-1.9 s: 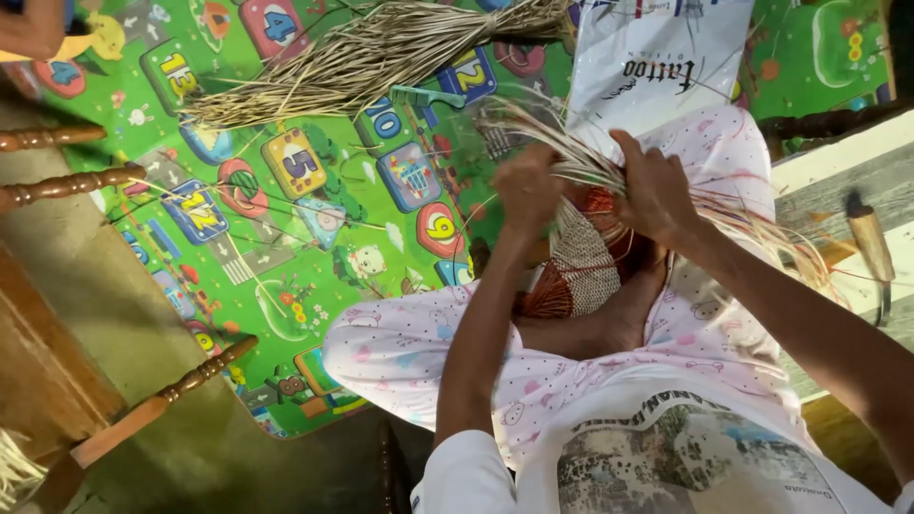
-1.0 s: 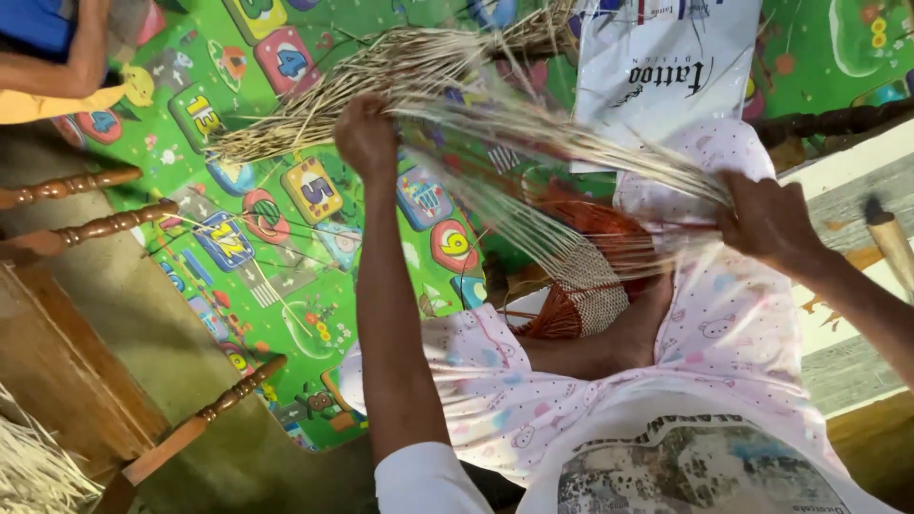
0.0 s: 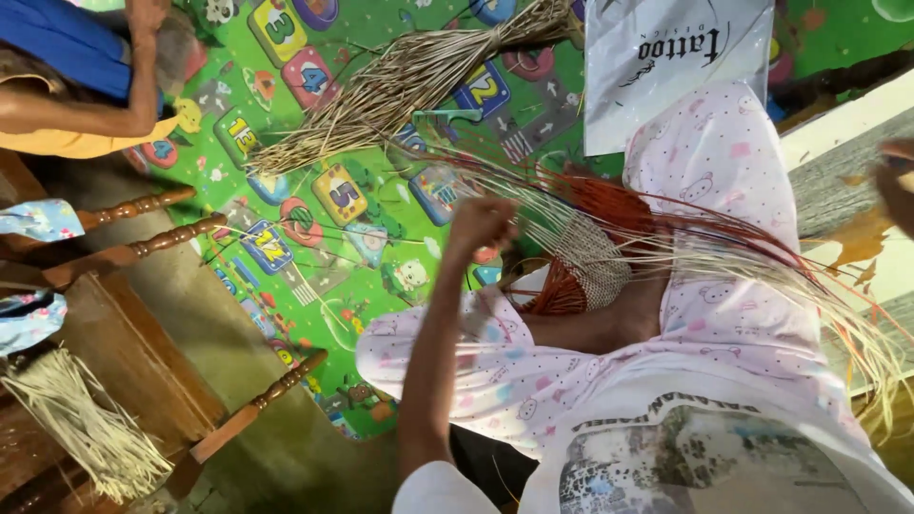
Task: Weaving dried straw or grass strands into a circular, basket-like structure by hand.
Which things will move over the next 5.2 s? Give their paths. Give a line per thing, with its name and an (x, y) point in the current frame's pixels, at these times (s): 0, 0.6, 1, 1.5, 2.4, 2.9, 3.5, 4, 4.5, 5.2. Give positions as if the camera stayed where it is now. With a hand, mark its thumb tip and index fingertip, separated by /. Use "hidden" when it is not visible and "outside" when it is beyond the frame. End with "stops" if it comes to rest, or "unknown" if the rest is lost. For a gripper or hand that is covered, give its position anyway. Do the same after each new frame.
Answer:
left hand: (507, 198)/(503, 202) (561, 186)/(567, 200) (423, 143)/(430, 139) (583, 191)/(587, 175) (588, 176)/(591, 160) (591, 175)/(588, 172) (590, 166)/(590, 157) (590, 168)/(575, 169) (593, 168)/(588, 166) (594, 171)/(586, 159)

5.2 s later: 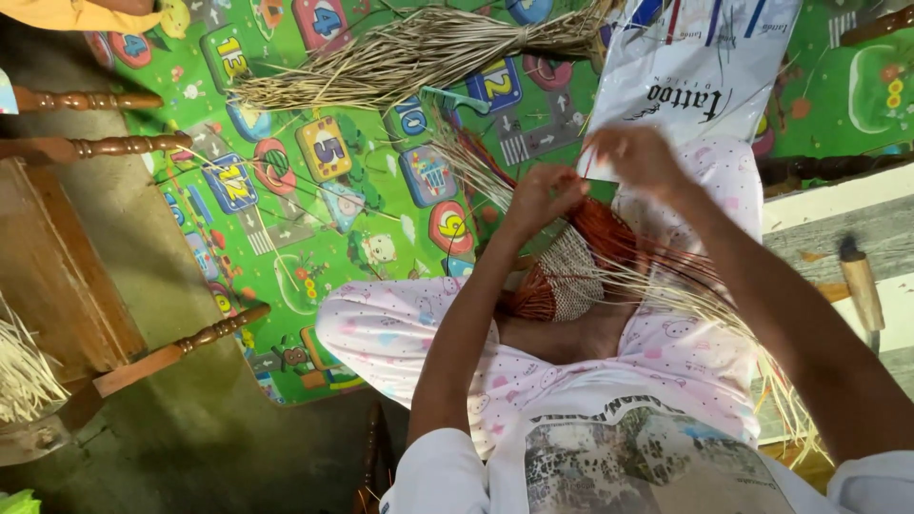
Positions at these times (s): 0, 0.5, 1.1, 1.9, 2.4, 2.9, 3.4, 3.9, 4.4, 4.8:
left hand: (582, 190)/(577, 177) (573, 187)/(563, 179) (539, 310)/(530, 312) (551, 275)/(532, 272) (547, 285)/(545, 278) (532, 276)/(535, 272) (499, 275)/(496, 278) (375, 229)/(370, 229) (516, 269)/(513, 268) (512, 289)/(513, 287)
right hand: (611, 146)/(601, 145) (592, 201)/(577, 196) (724, 104)/(728, 93) (699, 176)/(691, 167) (613, 186)/(616, 170) (584, 179)/(579, 172) (576, 188)/(566, 156) (537, 240)/(537, 241) (531, 233)/(536, 230) (508, 225)/(502, 215)

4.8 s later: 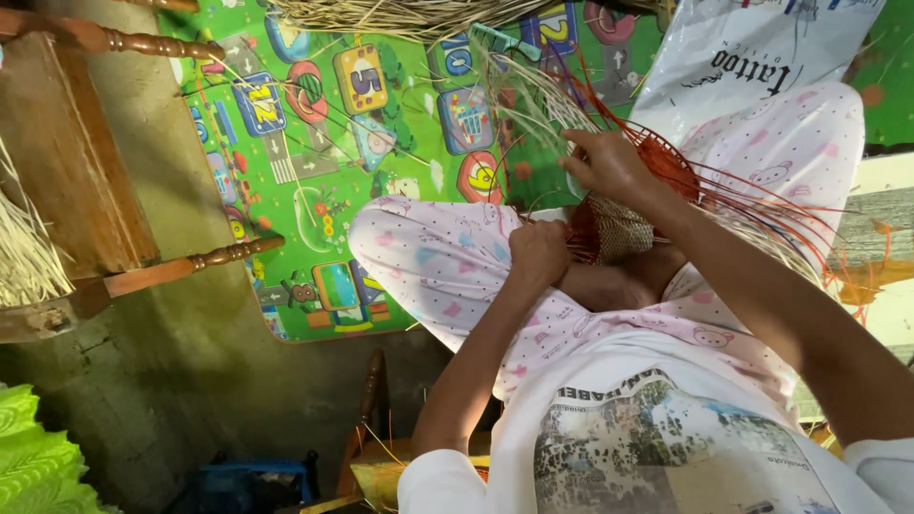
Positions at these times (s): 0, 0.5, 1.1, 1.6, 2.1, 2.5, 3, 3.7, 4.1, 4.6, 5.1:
red and cream woven straw basket: (623, 217) (642, 203) (652, 220) (636, 202) (633, 189) (640, 204) (630, 210) (634, 222) (627, 222) stops
left hand: (555, 240)/(555, 239) (556, 242)/(556, 244) (620, 238)/(614, 236) (425, 197)/(431, 198) (482, 367)/(486, 361) (549, 331)/(536, 339) (537, 111)/(538, 118) (587, 212)/(585, 207) (589, 205)/(586, 204) (583, 199)/(580, 192) (575, 205)/(571, 199)
right hand: (567, 167)/(561, 156) (588, 253)/(578, 253) (590, 254)/(570, 246) (592, 252)/(569, 235) (588, 237)/(567, 218) (663, 140)/(660, 126) (652, 150)/(647, 144) (644, 195)/(612, 203) (609, 211)/(638, 188) (605, 205)/(623, 197) (601, 203)/(616, 195)

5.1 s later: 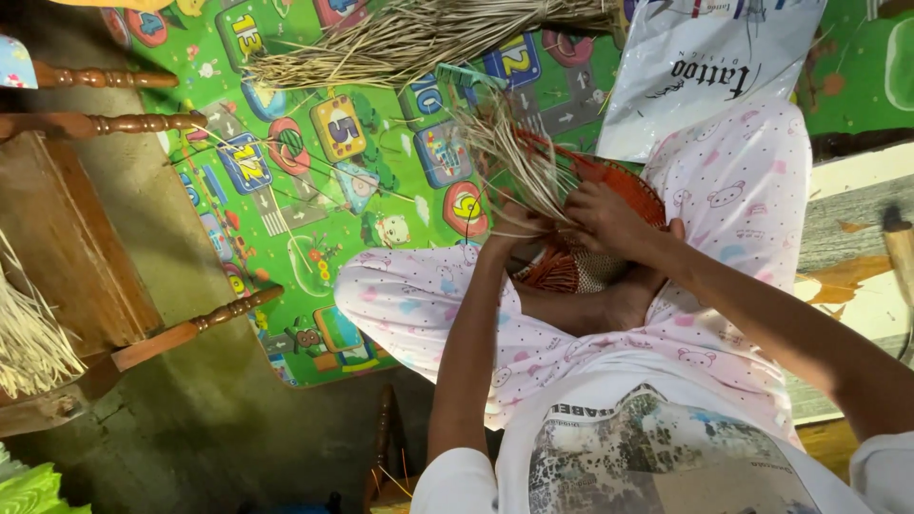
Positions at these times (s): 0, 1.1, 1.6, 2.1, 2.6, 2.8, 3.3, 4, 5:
left hand: (547, 229)/(543, 222) (557, 223)/(548, 205) (556, 204)/(547, 207) (567, 209)/(561, 208) (567, 208)/(562, 202) (572, 210)/(565, 201) (562, 202)/(561, 198) (562, 200)/(556, 199) (566, 205)/(563, 188)
right hand: (567, 229)/(580, 221) (569, 223)/(583, 217) (580, 212)/(587, 203) (569, 198)/(579, 191) (570, 203)/(578, 197) (557, 194)/(567, 188) (574, 197)/(570, 180) (574, 196)/(585, 191) (582, 194)/(587, 186)

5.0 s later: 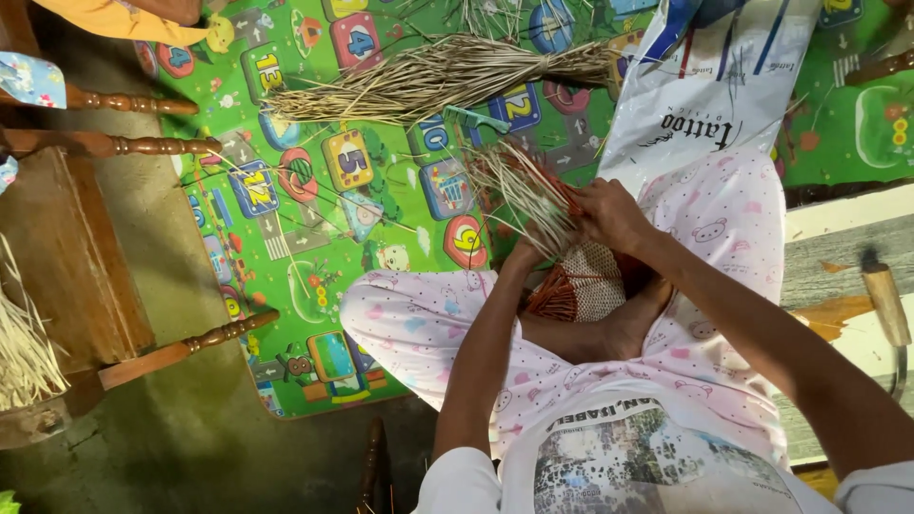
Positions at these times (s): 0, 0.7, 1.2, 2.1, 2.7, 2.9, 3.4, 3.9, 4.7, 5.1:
left hand: (565, 235)/(562, 220) (565, 230)/(560, 216) (569, 231)/(562, 216) (571, 227)/(562, 214) (574, 224)/(563, 213) (580, 223)/(566, 213) (584, 217)/(579, 208) (585, 223)/(575, 219) (589, 213)/(594, 209) (587, 213)/(586, 210)
right hand: (581, 222)/(585, 215) (576, 219)/(586, 213) (558, 212)/(570, 202) (585, 226)/(592, 226) (580, 223)/(582, 220) (585, 218)/(579, 201) (592, 219)/(609, 217) (579, 225)/(598, 219) (580, 206)/(587, 202) (592, 218)/(598, 213)

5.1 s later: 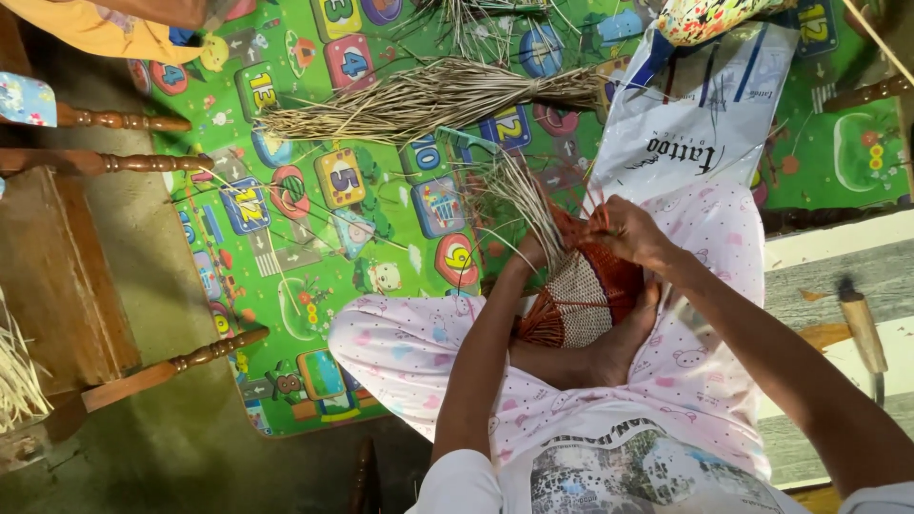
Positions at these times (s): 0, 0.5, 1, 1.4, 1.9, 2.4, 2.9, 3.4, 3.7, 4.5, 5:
left hand: (577, 234)/(576, 230) (572, 227)/(576, 226) (565, 219)/(570, 216) (562, 218)/(568, 214) (577, 225)/(584, 229) (580, 228)/(574, 233) (552, 215)/(567, 216) (541, 221)/(562, 219) (553, 224)/(569, 222) (573, 234)/(568, 224) (578, 243)/(573, 241)
right hand: (583, 240)/(589, 235) (579, 239)/(595, 241) (576, 229)/(584, 222) (588, 230)/(593, 226) (581, 226)/(579, 220) (596, 226)/(594, 222) (579, 225)/(585, 222) (592, 245)/(587, 236) (586, 236)/(586, 235) (575, 229)/(577, 224) (575, 221)/(577, 216)

